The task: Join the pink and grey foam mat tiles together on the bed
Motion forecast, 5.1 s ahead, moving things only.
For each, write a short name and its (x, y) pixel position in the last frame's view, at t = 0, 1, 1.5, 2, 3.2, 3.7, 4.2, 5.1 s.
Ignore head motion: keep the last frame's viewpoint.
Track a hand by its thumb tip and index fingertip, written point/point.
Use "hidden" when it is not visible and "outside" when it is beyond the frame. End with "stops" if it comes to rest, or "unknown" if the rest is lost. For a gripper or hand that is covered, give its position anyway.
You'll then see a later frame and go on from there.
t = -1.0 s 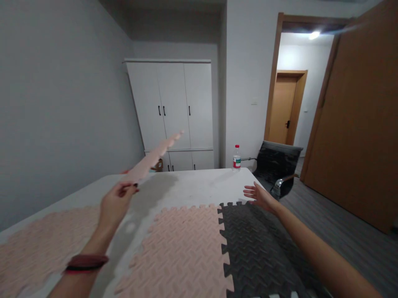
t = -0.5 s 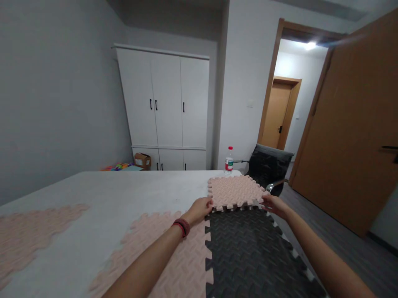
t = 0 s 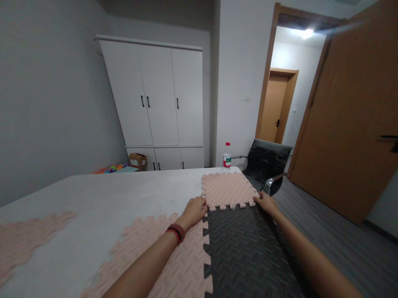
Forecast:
pink foam mat tile: (22, 240) (22, 240) (22, 240) (22, 240) hidden hidden (180, 190) (178, 195)
left hand: (210, 208)/(206, 205) (214, 212)/(226, 206) (223, 210)/(232, 208) (225, 211)/(232, 205) unknown
right hand: (255, 197)/(257, 195) (227, 199)/(231, 190) (245, 189)/(245, 185) (242, 205)/(246, 191) (241, 208)/(250, 197) (237, 207)/(246, 194) (204, 181)/(203, 183) (198, 200)/(201, 194)

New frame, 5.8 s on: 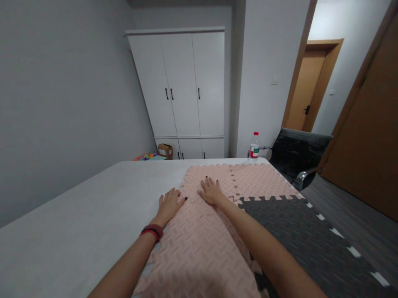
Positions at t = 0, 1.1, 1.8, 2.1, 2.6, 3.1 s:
left hand: (185, 198)/(180, 195) (194, 199)/(193, 192) (233, 174)/(231, 169) (238, 177)/(236, 171) (237, 176)/(236, 169) (237, 171)/(235, 165)
right hand: (200, 190)/(202, 181) (234, 193)/(232, 185) (281, 185)/(284, 179) (281, 184)/(284, 178) unknown

